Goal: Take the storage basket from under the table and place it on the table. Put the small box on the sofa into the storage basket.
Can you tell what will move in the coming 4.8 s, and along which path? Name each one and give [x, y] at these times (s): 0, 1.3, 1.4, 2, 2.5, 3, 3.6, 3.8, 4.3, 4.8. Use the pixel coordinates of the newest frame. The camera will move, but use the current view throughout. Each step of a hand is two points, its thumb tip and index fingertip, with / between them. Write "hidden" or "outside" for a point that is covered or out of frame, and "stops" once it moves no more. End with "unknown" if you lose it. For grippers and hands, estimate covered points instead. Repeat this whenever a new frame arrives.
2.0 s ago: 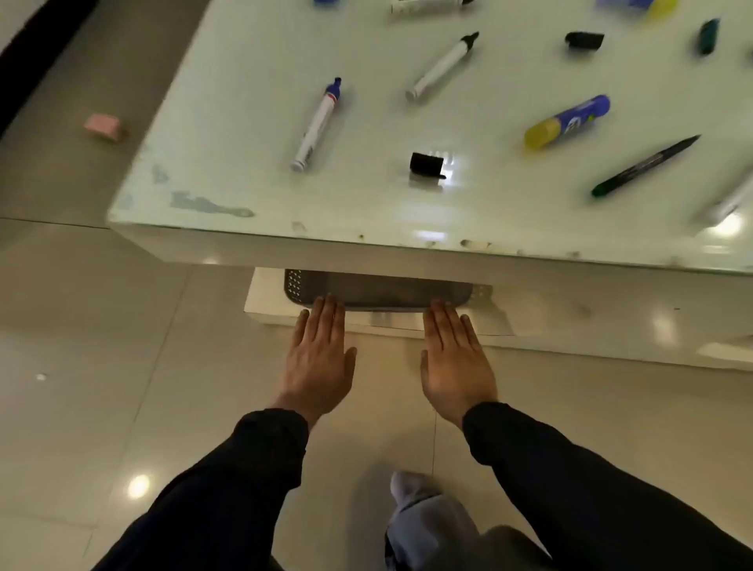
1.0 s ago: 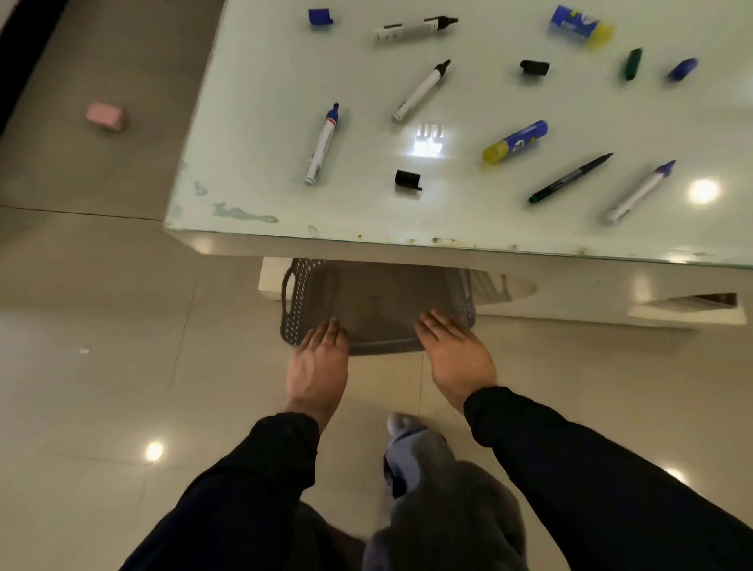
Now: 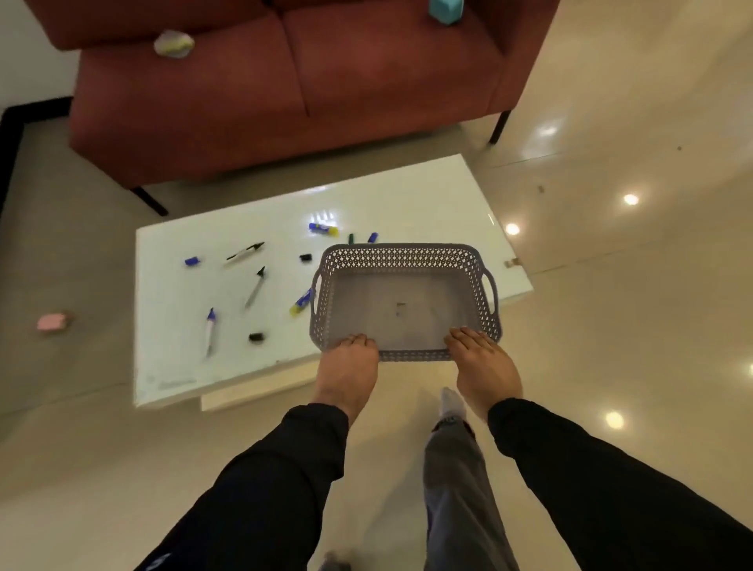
gray plastic storage basket: [404, 303] [446, 238] stops
left hand: [363, 352]/[370, 346] [450, 265]/[435, 250] [449, 263]/[432, 247] [246, 419]/[211, 381] outside outside outside outside [23, 14]/[36, 6] [105, 15]/[112, 10]
right hand: [471, 371]/[451, 343] [506, 258]/[492, 240] [503, 253]/[489, 232] [320, 381]/[309, 336] [50, 453]/[35, 410] outside outside outside [57, 25]/[76, 12] [122, 13]/[139, 6]

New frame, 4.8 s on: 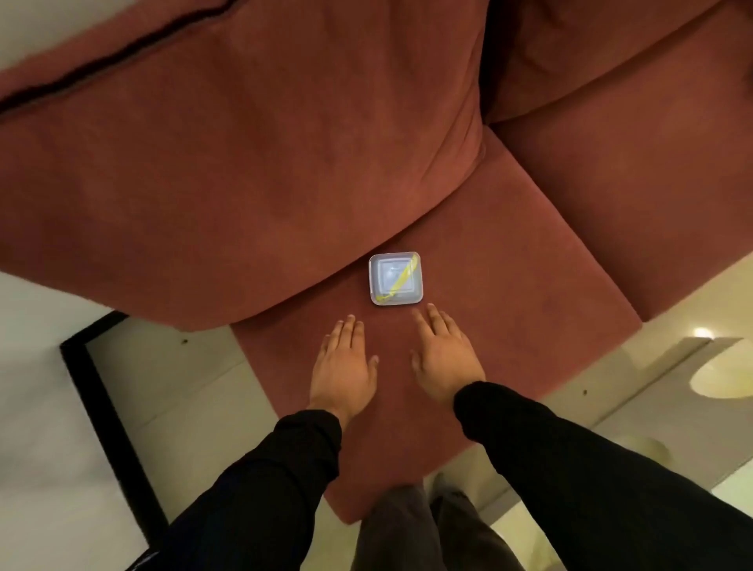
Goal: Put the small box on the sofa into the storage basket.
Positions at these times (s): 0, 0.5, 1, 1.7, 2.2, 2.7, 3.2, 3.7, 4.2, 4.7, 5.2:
translucent square box with gray-blue lid: [395, 278] [390, 273] [492, 338] outside outside outside outside outside outside outside outside
left hand: [373, 351]/[356, 317] [373, 322]/[356, 286] [449, 361]/[447, 315] outside outside outside outside outside outside outside outside
right hand: [416, 348]/[419, 305] [365, 286]/[403, 249] [468, 348]/[510, 306] outside outside outside outside outside outside outside outside

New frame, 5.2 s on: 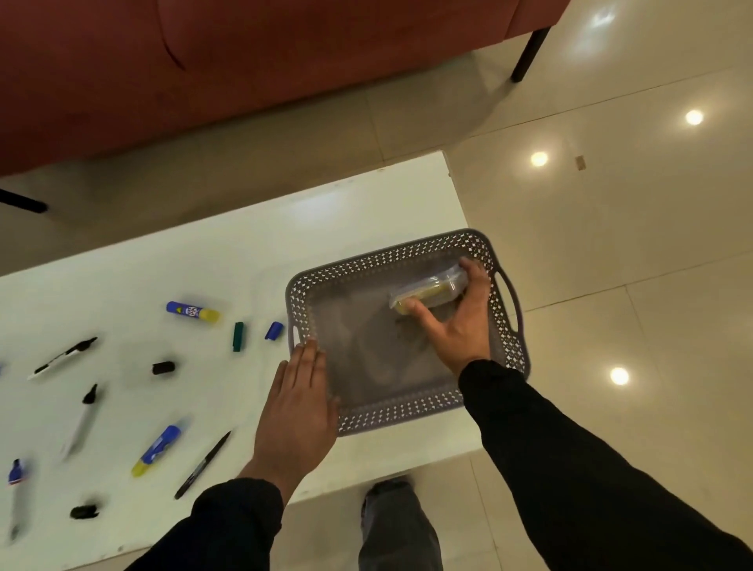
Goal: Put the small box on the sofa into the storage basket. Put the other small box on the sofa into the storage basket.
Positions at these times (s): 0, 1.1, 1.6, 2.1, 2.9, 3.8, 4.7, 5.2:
translucent square box with gray-blue lid: [429, 290] [439, 277] [439, 277] [439, 277] [439, 277] [439, 277] [439, 277] hidden
left hand: [330, 397]/[319, 351] [222, 512]/[197, 443] outside outside outside outside outside outside
right hand: [408, 303]/[460, 261] [335, 468]/[357, 401] outside outside outside outside outside outside

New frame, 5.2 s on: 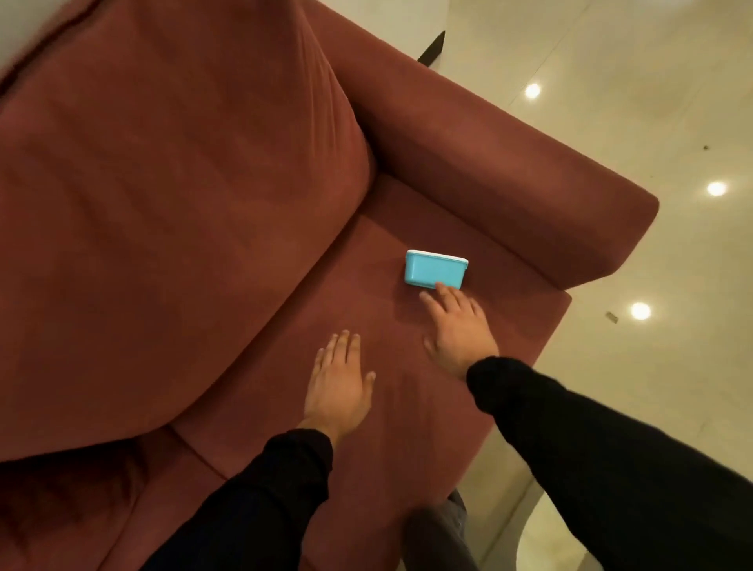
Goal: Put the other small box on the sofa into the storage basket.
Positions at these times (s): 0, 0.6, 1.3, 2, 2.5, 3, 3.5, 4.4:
teal box with white lid: [435, 268] [420, 279] [334, 449] outside outside outside hidden hidden
left hand: [368, 367]/[352, 331] [384, 324]/[369, 292] [273, 531]/[236, 487] outside outside outside unknown
right hand: [426, 334]/[426, 292] [412, 272]/[409, 251] [339, 512]/[308, 441] outside outside unknown

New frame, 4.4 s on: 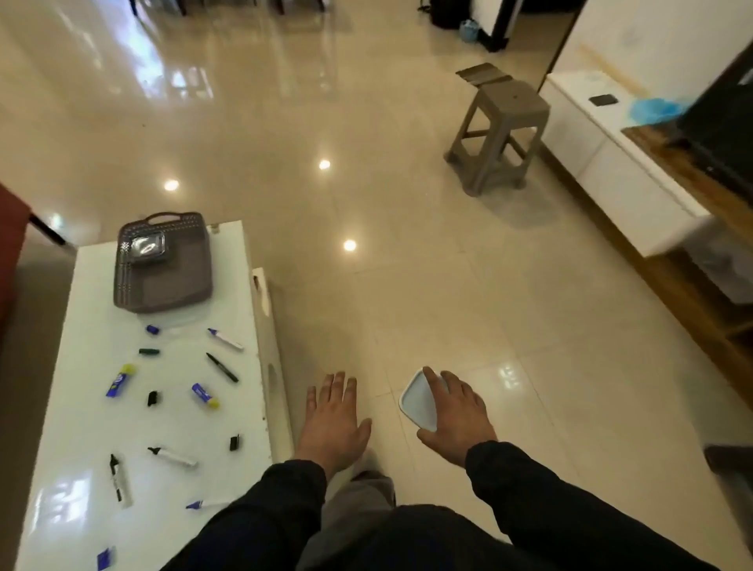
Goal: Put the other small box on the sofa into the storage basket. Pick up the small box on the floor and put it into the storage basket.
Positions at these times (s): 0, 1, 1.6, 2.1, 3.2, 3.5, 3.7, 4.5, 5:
teal box with white lid: [426, 400] [226, 189] [139, 227] [144, 277] stops
left hand: [369, 410]/[350, 370] [211, 215]/[177, 217] [150, 246]/[106, 257] [170, 287]/[127, 301] [167, 282]/[132, 303] [225, 365]/[189, 402] [272, 455]/[244, 515] outside outside
right hand: [418, 426]/[432, 364] [236, 198]/[205, 168] [157, 221]/[108, 221] [157, 269]/[120, 282] [155, 257]/[109, 267] [208, 332]/[153, 352] [243, 410]/[184, 447] outside outside

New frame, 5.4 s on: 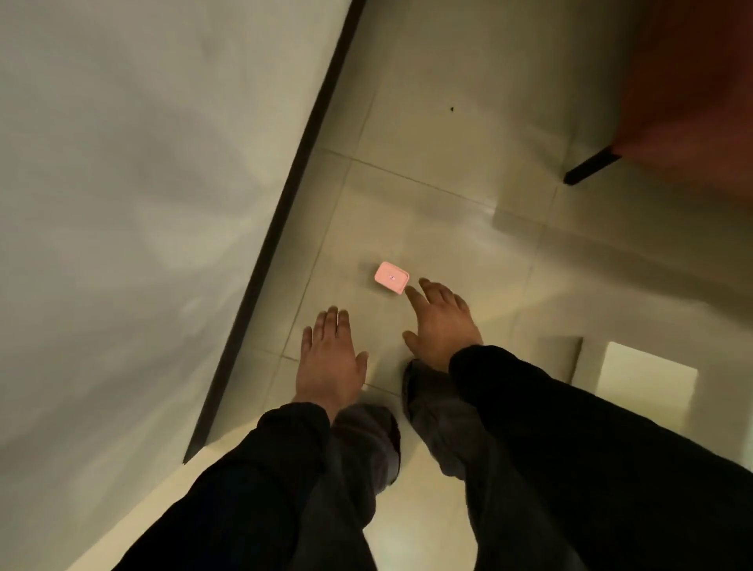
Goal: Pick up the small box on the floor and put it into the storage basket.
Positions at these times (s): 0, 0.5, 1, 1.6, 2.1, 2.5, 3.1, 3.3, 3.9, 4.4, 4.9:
small pink box: [392, 278] [386, 275] [429, 304] outside outside outside outside outside outside outside outside
left hand: [365, 346]/[341, 307] [372, 321]/[356, 287] [402, 348]/[384, 305] outside outside outside outside outside outside outside outside
right hand: [408, 330]/[412, 283] [395, 291]/[385, 265] [443, 329]/[432, 282] outside outside outside outside outside outside outside outside

